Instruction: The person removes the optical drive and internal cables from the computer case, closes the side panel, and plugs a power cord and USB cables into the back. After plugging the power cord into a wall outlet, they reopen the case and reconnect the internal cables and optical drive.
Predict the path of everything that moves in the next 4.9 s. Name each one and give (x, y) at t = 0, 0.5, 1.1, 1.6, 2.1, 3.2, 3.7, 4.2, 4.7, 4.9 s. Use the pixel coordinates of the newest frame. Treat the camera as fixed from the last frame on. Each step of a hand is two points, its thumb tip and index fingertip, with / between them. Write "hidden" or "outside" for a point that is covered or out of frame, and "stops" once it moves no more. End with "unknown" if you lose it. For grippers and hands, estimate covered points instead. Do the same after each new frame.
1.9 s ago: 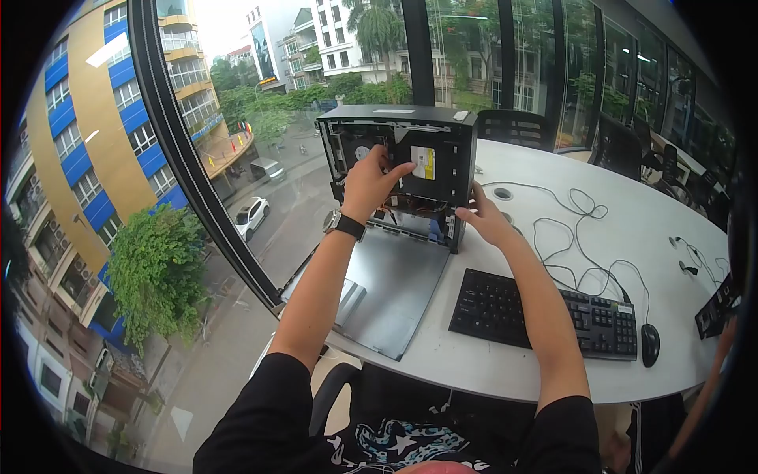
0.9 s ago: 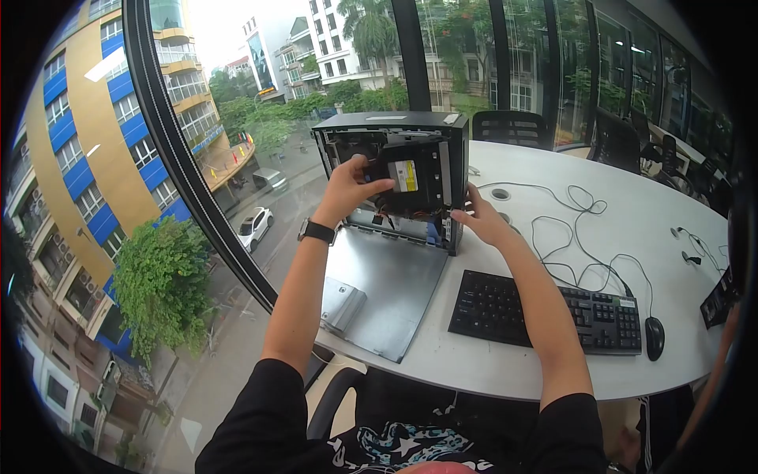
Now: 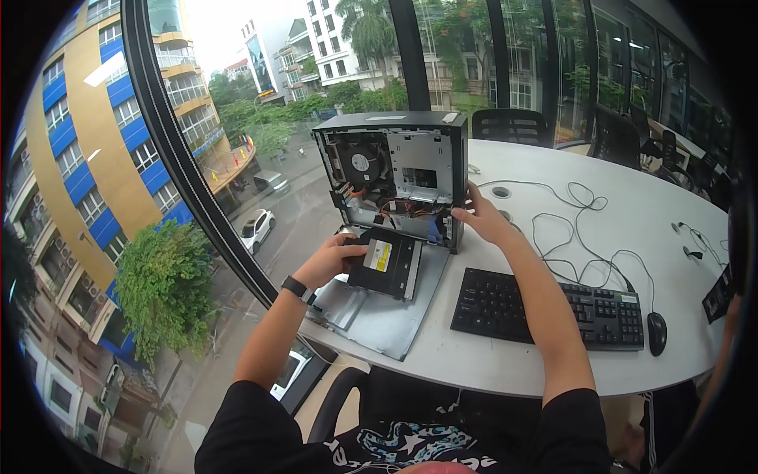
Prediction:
black optical drive with yellow label: (386, 262) (399, 270) (401, 273) (403, 272) stops
left hand: (365, 246)/(366, 240) (388, 258)/(378, 258) (389, 262)/(380, 251) (390, 274)/(381, 252) (396, 316)/(400, 250) (401, 271)/(400, 228) (383, 217)/(371, 200) (382, 218)/(361, 223) (386, 238)/(371, 240) (403, 242)/(395, 237)

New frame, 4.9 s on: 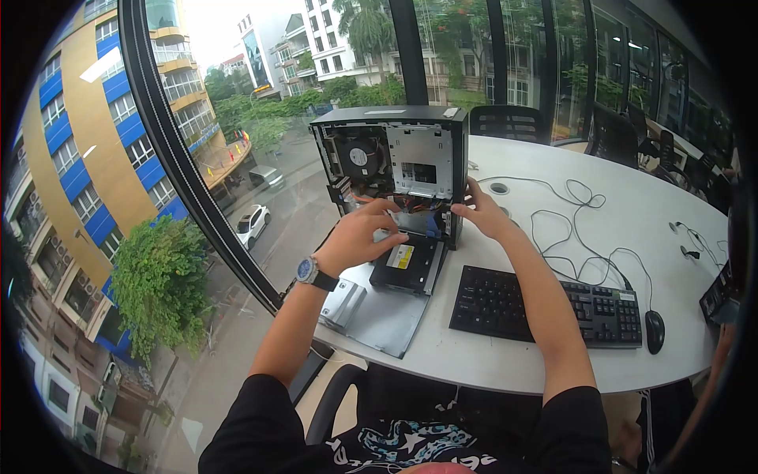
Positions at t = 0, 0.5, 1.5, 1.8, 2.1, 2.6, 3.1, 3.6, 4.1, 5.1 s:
silver metal drive cage: (420, 160) (420, 160) (420, 160) (420, 160) (420, 160) (420, 160) (420, 160) (421, 162) (422, 163) (401, 248)
orange and black internal cables: (386, 201) (402, 203) stops
left hand: (403, 238)/(394, 233) (409, 184)/(385, 168) (421, 187)/(400, 163) (425, 200)/(450, 160) (423, 202)/(451, 136) (427, 198)/(452, 135) (421, 202)/(451, 142) (422, 204)/(429, 183) (430, 207)/(425, 193) (398, 279)/(391, 270)

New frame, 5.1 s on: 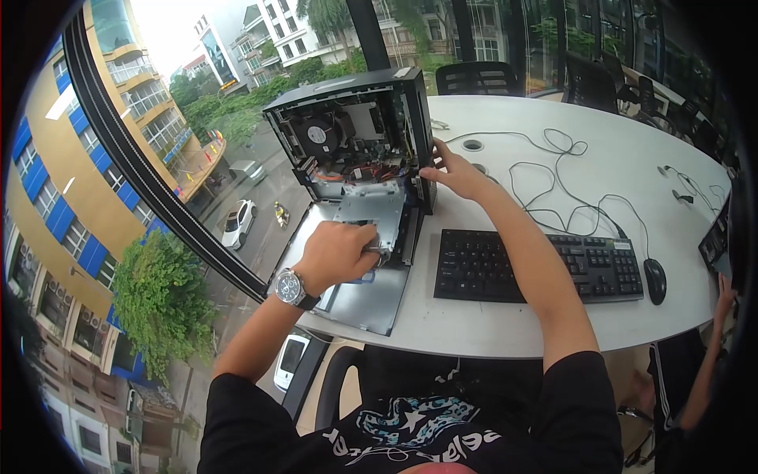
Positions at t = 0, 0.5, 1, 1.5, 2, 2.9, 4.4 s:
silver metal drive cage: (367, 222) (380, 235) stops
left hand: (371, 254)/(362, 246) (382, 267)/(380, 255) (370, 110)/(362, 107) (365, 93)/(344, 68) (370, 102)/(346, 82) stops
right hand: (420, 173)/(428, 141) (419, 174)/(428, 141) (419, 175)/(430, 141) (419, 173)/(434, 126) (379, 92)/(387, 78) (386, 87)/(388, 77) (387, 75)/(390, 79)

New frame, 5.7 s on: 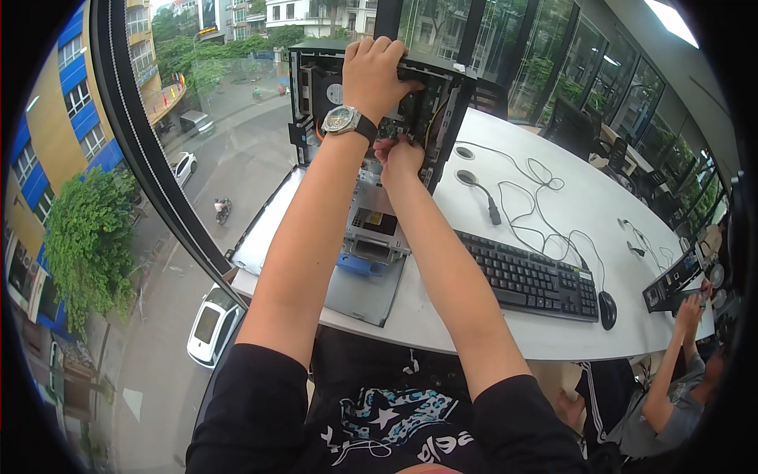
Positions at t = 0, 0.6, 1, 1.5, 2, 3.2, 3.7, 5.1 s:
RAM stick: hidden hidden hidden hidden (408, 105) (363, 190) (387, 196) (387, 196)
left hand: (417, 84)/(405, 54) (417, 83)/(405, 55) (419, 82)/(406, 55) (418, 82)/(405, 54) (416, 82)/(408, 54) (391, 67)/(404, 50) stops
right hand: (399, 139)/(398, 135) (401, 137)/(396, 135) (403, 138)/(399, 137) (400, 138)/(397, 137) (400, 130)/(419, 112) (377, 201)/(387, 197) (455, 173)/(464, 191) (424, 202)/(443, 214)

